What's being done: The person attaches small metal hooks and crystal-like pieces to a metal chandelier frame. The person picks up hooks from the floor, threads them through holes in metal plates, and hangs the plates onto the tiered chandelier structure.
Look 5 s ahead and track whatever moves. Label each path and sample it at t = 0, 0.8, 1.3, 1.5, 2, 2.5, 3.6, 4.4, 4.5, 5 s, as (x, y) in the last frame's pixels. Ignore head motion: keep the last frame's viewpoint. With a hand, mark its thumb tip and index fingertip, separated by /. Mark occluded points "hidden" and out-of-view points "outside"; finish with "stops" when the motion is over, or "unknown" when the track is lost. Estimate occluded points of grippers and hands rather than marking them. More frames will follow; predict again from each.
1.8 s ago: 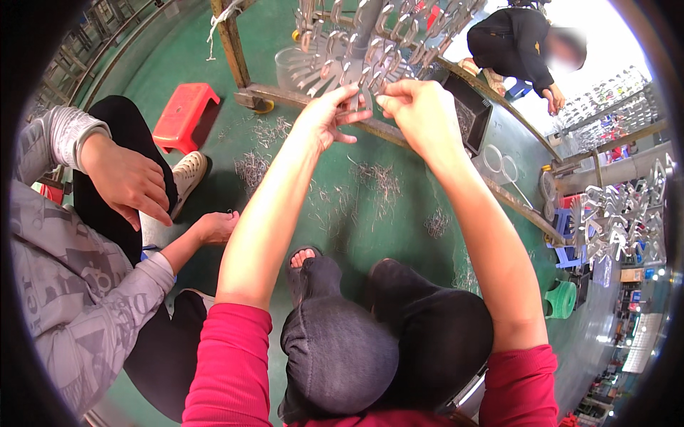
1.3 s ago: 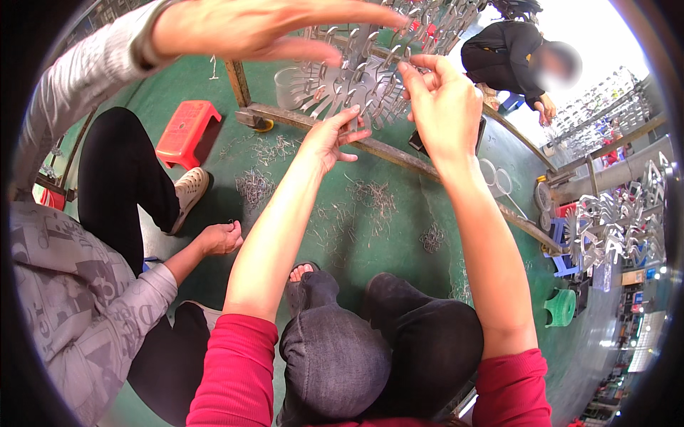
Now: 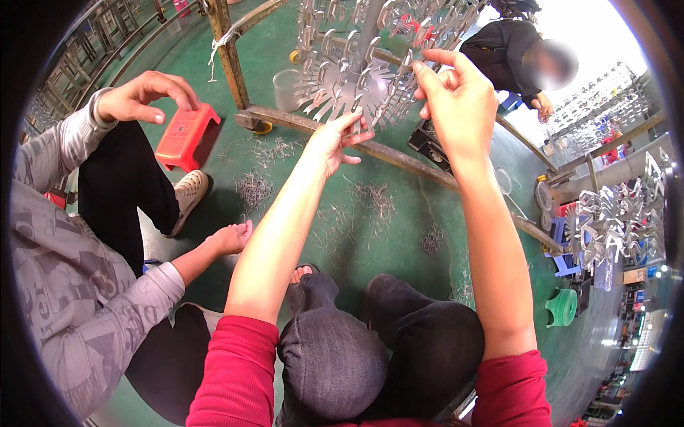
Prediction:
tiered metal chandelier frame: (361, 56) (377, 65) (380, 61) (377, 61) (375, 61) (371, 60) (368, 62) (313, 78) (316, 83) (306, 95)
left hand: (359, 110)/(361, 121) (379, 115)/(379, 120) (381, 118)/(382, 121) (376, 118)/(377, 124) (376, 119)/(376, 127) (371, 118)/(371, 122) (364, 115)/(367, 127) (324, 107)/(330, 115) (323, 106)/(334, 112) (315, 132)/(338, 137)
right hand: (419, 68)/(424, 61) (430, 119)/(433, 109) (459, 96)/(464, 79) (468, 90)/(471, 77) (450, 99)/(448, 86) (440, 95)/(443, 87) (425, 94)/(426, 85) (400, 247)/(397, 244) (398, 243)/(396, 239) (389, 235)/(389, 231)

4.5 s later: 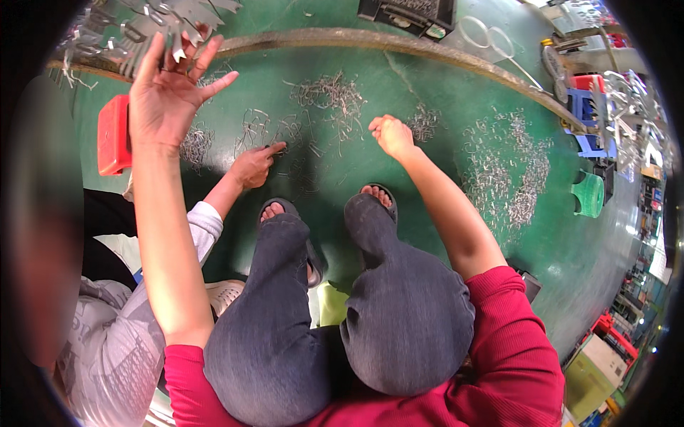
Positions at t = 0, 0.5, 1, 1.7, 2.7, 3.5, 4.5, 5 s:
tiered metal chandelier frame: (144, 23) outside stops
thin wire hook: hidden hidden hidden (327, 166) (315, 45) (249, 25) (217, 40) (223, 47)
left hand: (158, 42)/(174, 37) (150, 83)/(204, 56) (171, 103)/(205, 85) (182, 122)/(198, 108) (192, 61)/(187, 52) (217, 40)/(205, 40) (212, 50)/(213, 42) (218, 50)/(217, 41)
right hand: (376, 133)/(372, 129) (363, 126)/(361, 122) (353, 131)/(351, 129) (329, 165)/(330, 160) (322, 53)/(322, 51) (257, 31)/(258, 25) (223, 49)/(229, 42) (228, 50)/(230, 41)

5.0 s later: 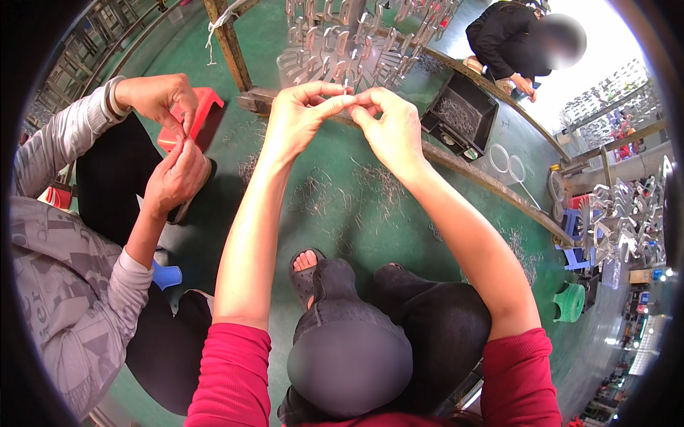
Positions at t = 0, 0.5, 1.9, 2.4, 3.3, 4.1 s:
small curved metal plate: (346, 85) (342, 89) (349, 78) (355, 89) (362, 76) hidden
thin wire hook: (349, 102) (348, 99) (363, 92) (377, 93) (370, 83) hidden
left hand: (344, 103)/(341, 93) (345, 109)/(340, 106) (316, 79)/(326, 79) (327, 89)/(335, 82) (340, 76)/(355, 91) (380, 98)/(370, 91)
right hand: (354, 108)/(357, 101) (354, 105)/(357, 97) (365, 92)/(374, 87) (380, 93)/(389, 86) (373, 85)/(380, 82) (374, 111)/(372, 105)

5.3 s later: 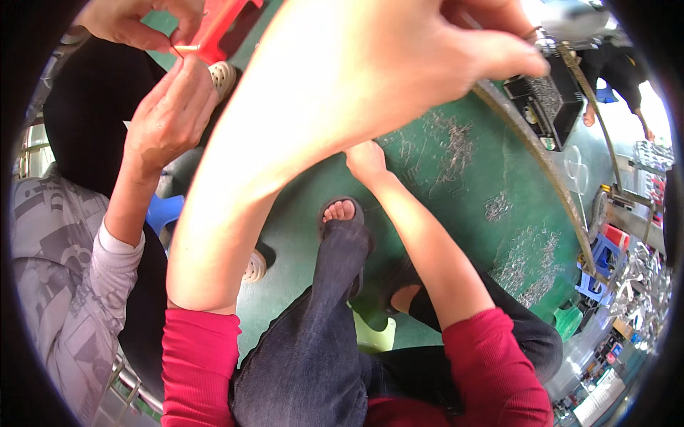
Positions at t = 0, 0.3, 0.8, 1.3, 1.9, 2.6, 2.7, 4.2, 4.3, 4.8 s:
small curved metal plate: hidden (531, 66) (535, 72) (510, 53) (498, 13) outside outside (564, 34) (573, 42) hidden
thin wire hook: hidden (495, 110) (510, 101) (500, 70) (502, 24) (502, 24) (502, 25) (520, 51) (526, 56) (475, 85)
left hand: (548, 57)/(535, 31) (523, 94)/(522, 70) (533, 99)/(526, 74) (485, 95)/(480, 81) (491, 53)/(479, 42) outside/(470, 16) outside/(470, 15) outside/(432, 11) (438, 13)/(425, 13) (545, 78)/(536, 54)
right hand: (345, 146)/(348, 142) (488, 123)/(493, 113) (507, 117)/(515, 113) (505, 82)/(507, 71) (515, 35)/(523, 37) (510, 30)/(525, 28) (511, 31)/(525, 27) (528, 62)/(532, 72) (531, 68)/(530, 79) (513, 87)/(517, 83)

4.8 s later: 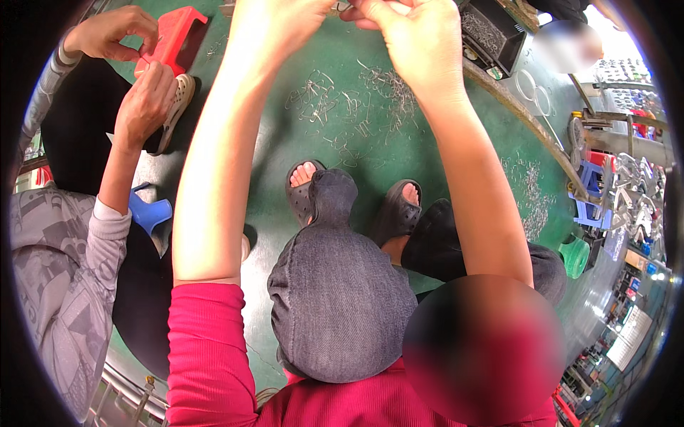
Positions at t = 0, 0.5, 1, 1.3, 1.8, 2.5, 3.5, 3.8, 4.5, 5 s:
thin wire hook: hidden hidden (327, 121) (360, 37) outside outside outside outside outside outside
left hand: outside outside outside outside outside (371, 13)/(365, 6) outside outside outside outside
right hand: outside (367, 117)/(366, 112) (324, 136)/(327, 133) (362, 49)/(361, 43) (371, 7)/(368, 2) (377, 2)/outside outside outside outside outside

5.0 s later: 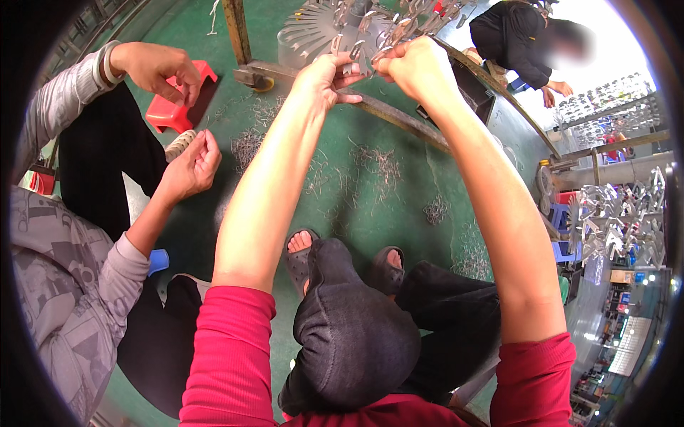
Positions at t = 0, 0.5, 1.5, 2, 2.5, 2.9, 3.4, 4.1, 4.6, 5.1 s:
tiered metal chandelier frame: (353, 23) (350, 26) (362, 24) (365, 23) (366, 20) (363, 19) (353, 15) (344, 22) stops
left hand: (351, 53)/(352, 56) (355, 56)/(358, 58) (360, 57)/(357, 69) (356, 53)/(355, 63) (356, 53)/(355, 64) (354, 53)/(353, 67) (354, 45)/(359, 56) stops
right hand: (377, 64)/(386, 63) (377, 66)/(385, 65) (414, 77)/(413, 73) (392, 74)/(392, 67) (400, 61)/(403, 52) (399, 61)/(401, 51) (387, 44)/(386, 49) (375, 45)/(383, 45) (380, 44)/(386, 51) (378, 54)/(384, 58)

